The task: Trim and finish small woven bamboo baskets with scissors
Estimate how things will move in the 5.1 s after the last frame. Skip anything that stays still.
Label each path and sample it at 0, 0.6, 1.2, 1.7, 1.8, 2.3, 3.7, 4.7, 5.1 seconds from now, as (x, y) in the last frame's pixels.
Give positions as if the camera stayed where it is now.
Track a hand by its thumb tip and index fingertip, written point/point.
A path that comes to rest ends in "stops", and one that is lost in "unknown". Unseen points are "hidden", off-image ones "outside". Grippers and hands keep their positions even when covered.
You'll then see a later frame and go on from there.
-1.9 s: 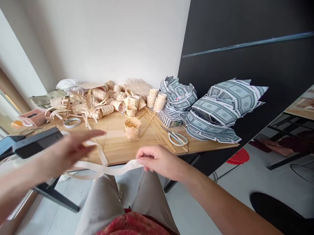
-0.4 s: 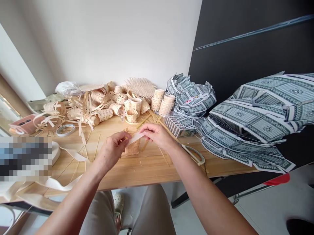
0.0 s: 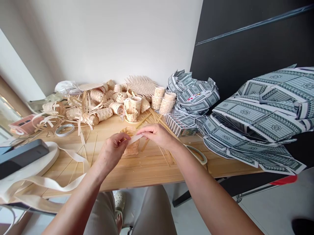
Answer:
small woven bamboo basket: (132, 146) (132, 146) (132, 146) (121, 149) (119, 150) (117, 150) (115, 147) (108, 146) (116, 133)
long white ribbon: (135, 138) (135, 140) (132, 141) (124, 142) (122, 142) (82, 189) (80, 185) (80, 188) (79, 189)
left hand: (129, 141)/(130, 142) (129, 142)/(130, 144) (124, 140)/(127, 141) (125, 144)/(126, 143) (125, 143)/(125, 144) (124, 143)/(125, 145) (107, 126)/(108, 135) (119, 146)/(121, 148) (108, 136)/(111, 133)
right hand: (143, 133)/(135, 136) (141, 135)/(134, 137) (139, 138)/(133, 141) (132, 140)/(127, 144) (130, 142)/(124, 141) (128, 137)/(127, 143) (128, 143)/(126, 146) (123, 143)/(123, 148) (128, 134)/(129, 135)

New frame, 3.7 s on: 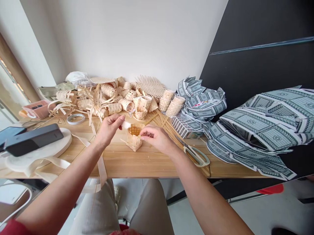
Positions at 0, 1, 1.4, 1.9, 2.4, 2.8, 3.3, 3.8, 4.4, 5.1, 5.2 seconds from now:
small woven bamboo basket: (134, 138) (128, 135) (137, 125) (138, 125) (136, 128) (135, 135) (134, 133) (134, 133) (135, 122) (123, 120) (124, 120)
long white ribbon: (102, 166) (98, 168) (98, 174) stops
left hand: (126, 118)/(125, 126) (136, 138)/(136, 140) (127, 127)/(129, 124) (133, 132)/(132, 118) (120, 121)/(121, 121) (139, 134)/(137, 133) (138, 134)/(131, 135) (125, 126)/(124, 116) (131, 135)/(132, 130) (121, 130)/(124, 134) (119, 129)/(127, 133)
right hand: (142, 137)/(141, 138) (139, 135)/(139, 139) (144, 128)/(145, 129) (150, 127)/(150, 128) (148, 128)/(149, 130) (148, 133)/(149, 134) (145, 133)/(146, 135) (148, 134)/(149, 134) (152, 130)/(153, 125) (195, 155)/(193, 153) (197, 155)/(192, 152)

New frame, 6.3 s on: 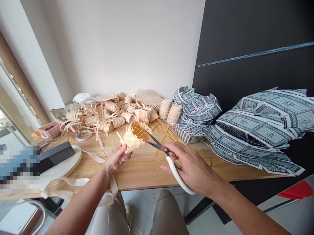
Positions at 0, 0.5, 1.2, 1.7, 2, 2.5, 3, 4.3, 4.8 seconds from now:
small woven bamboo basket: (136, 136) (137, 136) (138, 136) (137, 135) (135, 134) (146, 135) (141, 143) (138, 145) (136, 144)
white-handled scissors: (169, 157) (159, 153) (156, 152) (158, 151) (167, 135) (165, 131) (150, 141) (153, 144) (154, 149)
left hand: (125, 145)/(133, 146) (133, 149)/(129, 134) (135, 149)/(129, 135) (135, 149)/(127, 134) (138, 146)/(128, 135) (126, 136)/(125, 125) (140, 145)/(141, 145) (136, 153)/(134, 136) (138, 153)/(136, 140)
right hand: (162, 163)/(162, 152) (154, 158)/(155, 149) (153, 156)/(154, 150) (156, 155)/(155, 147) (151, 140)/(161, 128) (150, 135)/(159, 126) (140, 146)/(148, 134) (148, 146)/(150, 143) (153, 156)/(152, 148)

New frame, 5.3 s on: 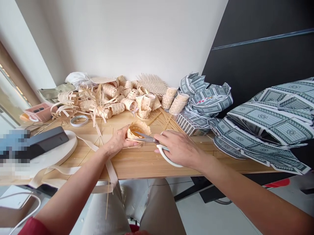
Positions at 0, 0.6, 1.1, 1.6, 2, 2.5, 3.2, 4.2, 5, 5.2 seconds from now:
small woven bamboo basket: (138, 133) (138, 134) (136, 132) (136, 132) (136, 133) (135, 132) (136, 132) (132, 128) (142, 134) (138, 140)
white-handled scissors: (158, 144) (156, 142) (155, 142) (156, 143) (156, 143) (154, 142) (159, 142) (182, 133) (190, 138) (191, 138)
left hand: (140, 144)/(139, 130) (140, 142)/(138, 131) (140, 141)/(138, 130) (140, 143)/(139, 131) (140, 142)/(139, 131) (141, 142)/(140, 132) (140, 143)/(138, 128) (137, 137)/(133, 125) (135, 141)/(134, 126) (123, 128)/(124, 119)
right hand: (156, 149)/(157, 143) (155, 148)/(155, 143) (154, 148)/(155, 143) (155, 149)/(157, 144) (155, 149)/(158, 144) (152, 149)/(157, 143) (157, 149)/(160, 142) (178, 135)/(176, 130) (191, 137)/(188, 137) (191, 135)/(187, 135)

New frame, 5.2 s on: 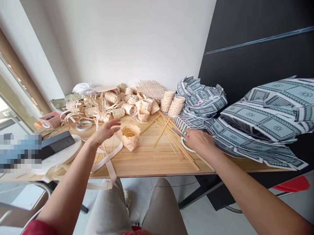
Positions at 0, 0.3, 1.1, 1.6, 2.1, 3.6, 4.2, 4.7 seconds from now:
small woven bamboo basket: (130, 137) (130, 137) (130, 137) (130, 137) (130, 137) (130, 137) (144, 134) (146, 134)
white-handled scissors: (184, 138) (193, 141) stops
long white ribbon: (110, 168) (110, 168) (130, 134) (144, 157) (135, 162) (136, 157) (115, 171) (117, 166)
left hand: (122, 130)/(123, 122) (118, 130)/(122, 124) (110, 121)/(131, 114) (139, 168)/(132, 178) (133, 142)/(135, 138) (143, 146)/(135, 154) (145, 136)/(146, 135) (147, 136)/(147, 137)
right hand: (186, 135)/(184, 136) (144, 142)/(138, 130) (135, 142)/(138, 136) (156, 147)/(158, 151) (149, 133)/(150, 134) (154, 143)/(152, 147) (148, 134)/(148, 136) (148, 134)/(149, 137)

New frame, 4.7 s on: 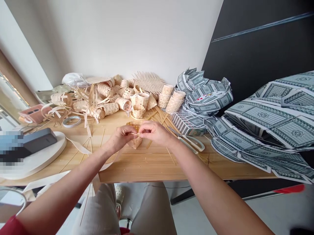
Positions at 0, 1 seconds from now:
small woven bamboo basket: (134, 136) (122, 132)
white-handled scissors: (190, 141) (181, 142)
long white ribbon: (101, 171) (105, 165)
left hand: (138, 136)/(138, 137) (126, 135)/(124, 123)
right hand: (139, 134)/(140, 138) (183, 138)/(182, 141)

